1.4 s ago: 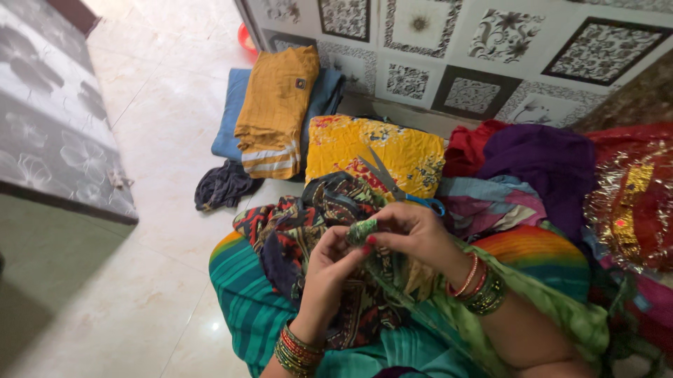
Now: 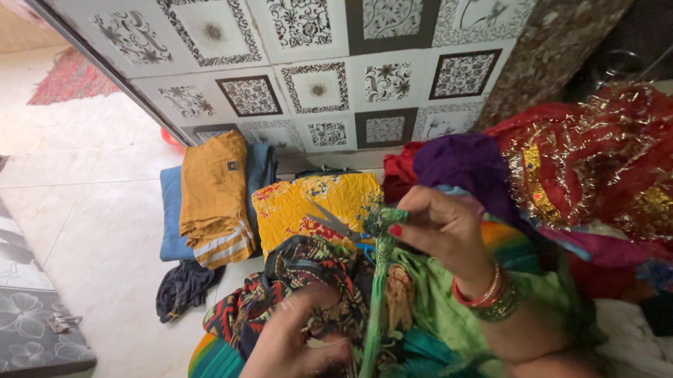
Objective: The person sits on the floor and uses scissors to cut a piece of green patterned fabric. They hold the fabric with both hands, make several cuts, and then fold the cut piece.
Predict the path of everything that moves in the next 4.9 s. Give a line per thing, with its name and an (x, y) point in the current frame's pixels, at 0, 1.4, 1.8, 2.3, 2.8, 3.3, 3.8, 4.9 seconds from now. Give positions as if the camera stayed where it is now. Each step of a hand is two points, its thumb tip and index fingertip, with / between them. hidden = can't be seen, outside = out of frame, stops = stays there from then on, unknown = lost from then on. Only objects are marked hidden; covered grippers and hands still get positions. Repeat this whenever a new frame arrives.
green patterned fabric strip: (385, 220) (354, 246) (355, 252) (349, 250) (358, 246) (355, 244) (352, 242) (352, 249)
left hand: (326, 328)/(330, 299) (360, 264)/(359, 252) (358, 266)/(359, 253) (352, 260)/(355, 247) (358, 258)/(354, 248) (361, 258)/(357, 254) (352, 256)/(350, 250) (347, 256)/(348, 248)
right hand: (397, 232)/(402, 223) (361, 247)/(362, 239) (365, 248)/(362, 246) (365, 251)/(355, 238) (369, 245)/(366, 241) (364, 243)/(363, 241) (365, 243)/(364, 241) (364, 253)/(361, 243)

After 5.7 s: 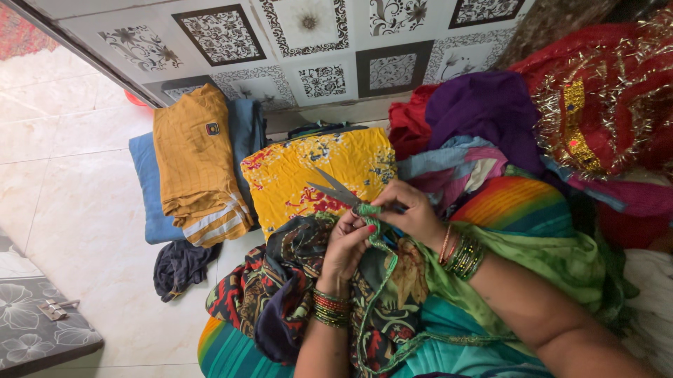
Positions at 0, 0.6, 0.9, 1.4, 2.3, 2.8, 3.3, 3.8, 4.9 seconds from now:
green patterned fabric strip: (367, 212) (366, 216) (365, 214) (368, 209) (369, 206) (366, 206) (364, 218) (377, 215) (387, 229)
left hand: (369, 227)/(368, 211) (362, 225)/(363, 207) (362, 224)/(357, 208) (371, 229)/(371, 210) (369, 226)/(370, 211) (371, 229)/(370, 220) (368, 231)/(368, 218) (377, 228)/(373, 211) (386, 243)/(384, 236)
right hand: (376, 214)/(377, 206) (387, 215)/(373, 211) (377, 218)/(369, 206) (378, 214)/(377, 204) (378, 213)/(376, 200) (380, 211)/(374, 198) (382, 221)/(379, 217) (389, 223)/(382, 202) (414, 232)/(405, 221)

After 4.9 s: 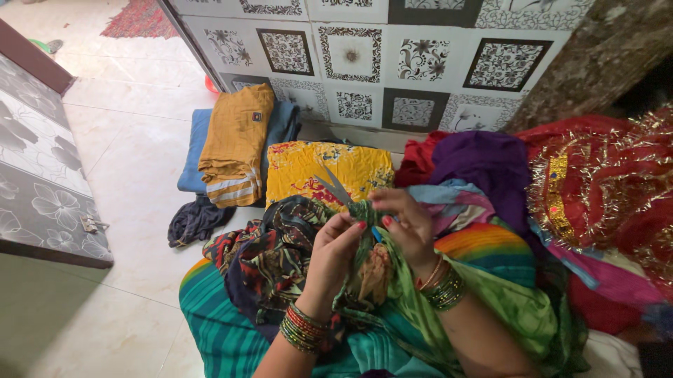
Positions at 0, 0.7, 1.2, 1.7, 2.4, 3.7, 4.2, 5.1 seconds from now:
right hand: (383, 219)/(377, 206) (374, 220)/(379, 204) (378, 224)/(366, 219) (373, 219)/(370, 205) (376, 221)/(374, 202) (372, 218)/(375, 200) (367, 229)/(361, 222) (371, 226)/(369, 207)

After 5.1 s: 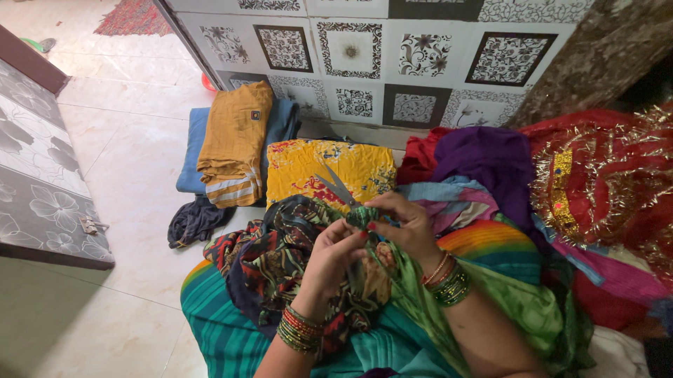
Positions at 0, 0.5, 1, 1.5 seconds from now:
green patterned fabric strip: (362, 218) (343, 207) (337, 202) (323, 208)
left hand: (360, 233)/(361, 228) (350, 239)/(350, 233) (322, 224)/(330, 221) (311, 230)/(322, 226)
right hand: (372, 226)/(369, 206) (354, 216)/(353, 199) (351, 208)/(346, 195) (329, 218)/(329, 202)

